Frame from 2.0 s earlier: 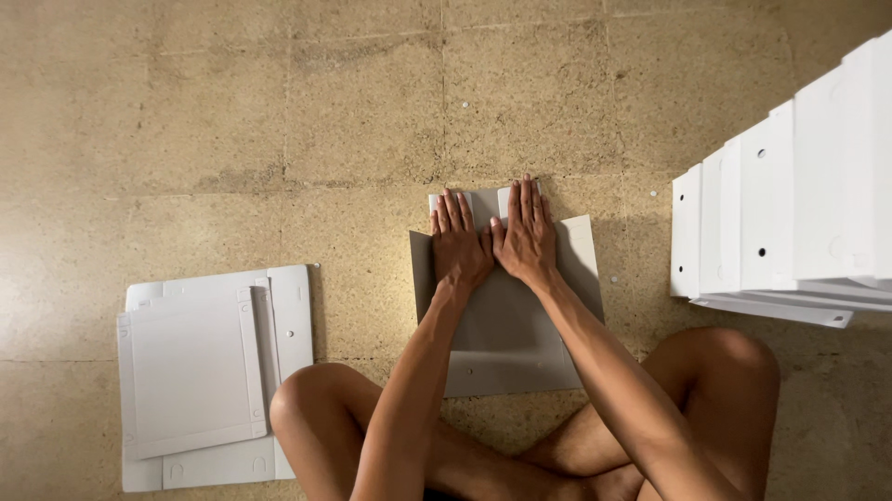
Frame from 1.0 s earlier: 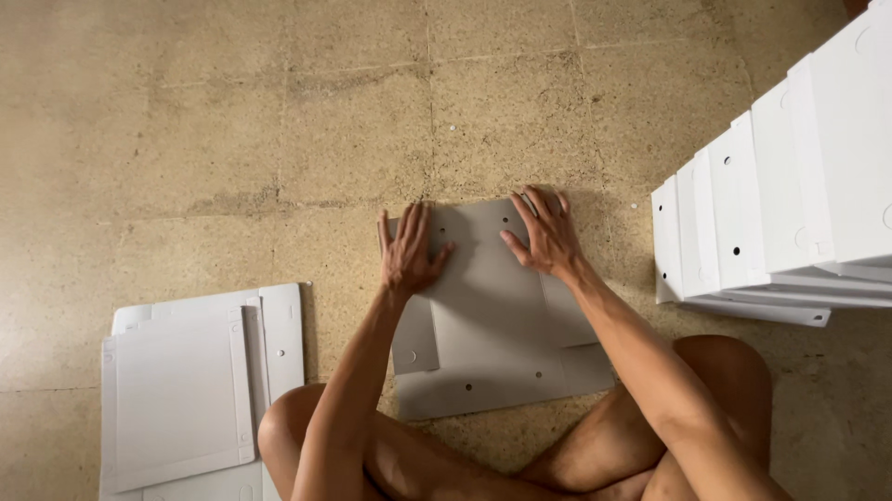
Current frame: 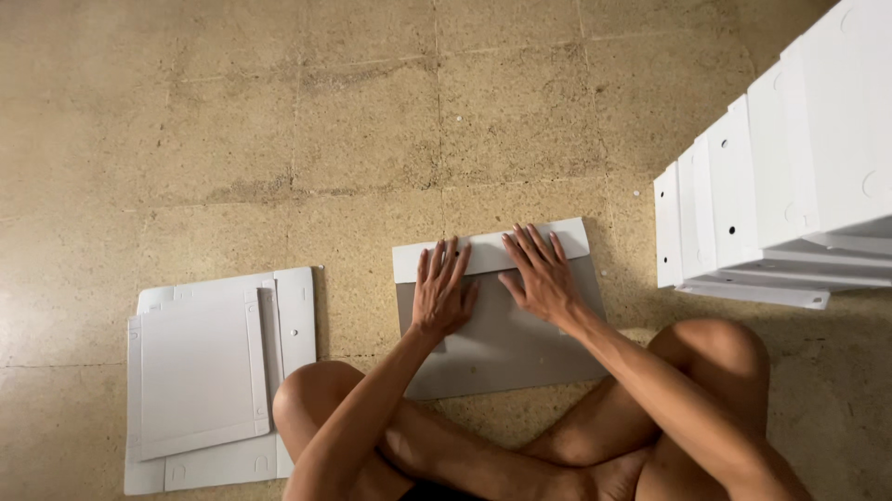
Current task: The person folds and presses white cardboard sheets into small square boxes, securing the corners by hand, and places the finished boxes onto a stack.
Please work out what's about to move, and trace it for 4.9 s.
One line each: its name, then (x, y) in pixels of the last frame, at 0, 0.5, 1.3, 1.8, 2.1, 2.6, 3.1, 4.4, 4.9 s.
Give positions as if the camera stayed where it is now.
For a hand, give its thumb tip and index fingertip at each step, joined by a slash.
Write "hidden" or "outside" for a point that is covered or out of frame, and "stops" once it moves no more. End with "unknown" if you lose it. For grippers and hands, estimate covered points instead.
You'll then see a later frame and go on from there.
white and grey cardboard box sheet: (499, 312) (498, 312) (498, 317) (494, 294) (471, 247) (492, 291) (498, 288) (492, 302) (492, 304)
left hand: (477, 284)/(468, 246) (475, 274)/(463, 237) (406, 275)/(390, 278) (441, 246)/(414, 216) (417, 296)/(398, 293) (539, 390)/(520, 407) (526, 299)/(495, 259) (469, 260)/(463, 226) (433, 251)/(415, 223)
right hand: (501, 274)/(504, 239) (501, 261)/(503, 227) (519, 276)/(531, 267) (515, 241)/(519, 201) (574, 246)/(621, 227) (544, 246)/(531, 188) (494, 239)/(487, 178) (477, 260)/(475, 228) (525, 250)/(540, 217)

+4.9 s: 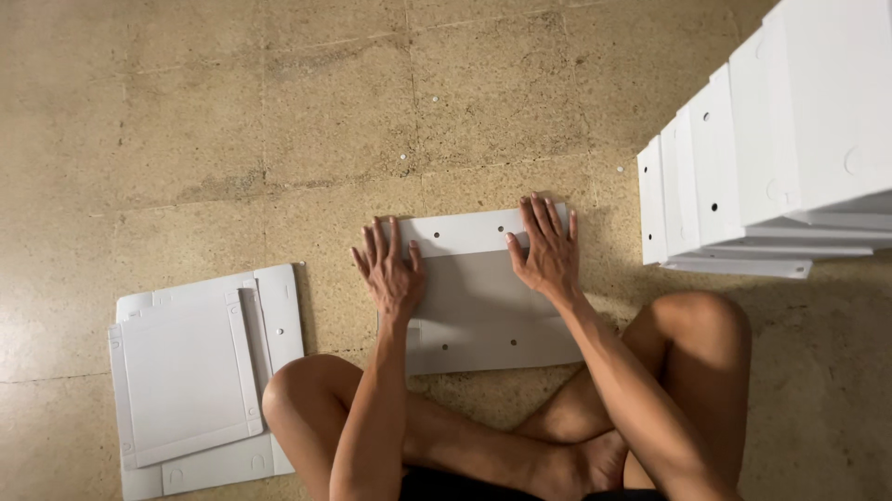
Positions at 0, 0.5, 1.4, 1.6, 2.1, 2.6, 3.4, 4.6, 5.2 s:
white and grey cardboard box sheet: (477, 292) (477, 294) (489, 275) (488, 275) (489, 274) (485, 290) (475, 290) stops
left hand: (414, 242)/(394, 214) (406, 265)/(394, 215) (462, 213)/(448, 185) (462, 214)/(448, 185) (419, 272)/(371, 262) (469, 315)/(439, 271) (445, 299)/(428, 270) (523, 256)/(526, 242) (512, 214)/(509, 213)
right hand: (507, 237)/(522, 202) (544, 237)/(543, 202) (469, 209)/(477, 177) (469, 207)/(475, 175) (551, 253)/(607, 216) (532, 285)/(537, 251) (506, 308)/(507, 263) (534, 260)/(526, 249) (520, 215)/(517, 226)

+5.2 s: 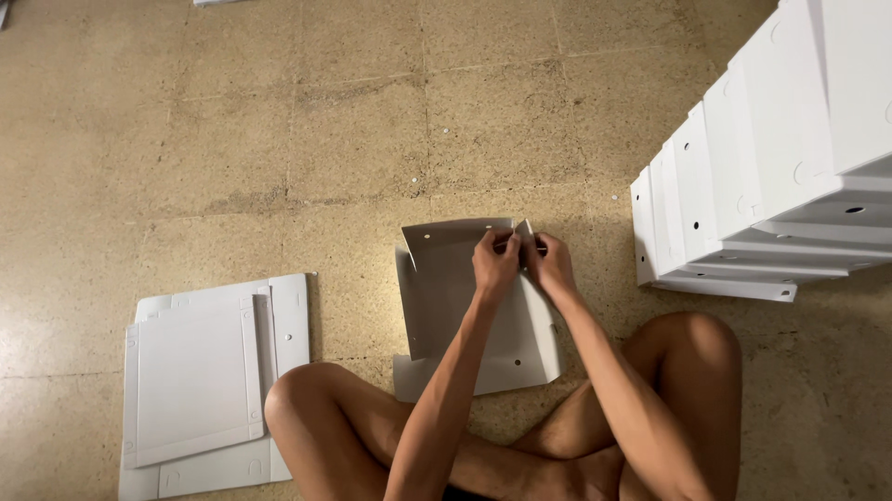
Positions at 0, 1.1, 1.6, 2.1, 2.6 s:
left hand: (515, 234)/(512, 234) (513, 242)/(513, 240) (510, 249)/(512, 251) stops
right hand: (522, 234)/(519, 246) (517, 249)/(514, 250) stops

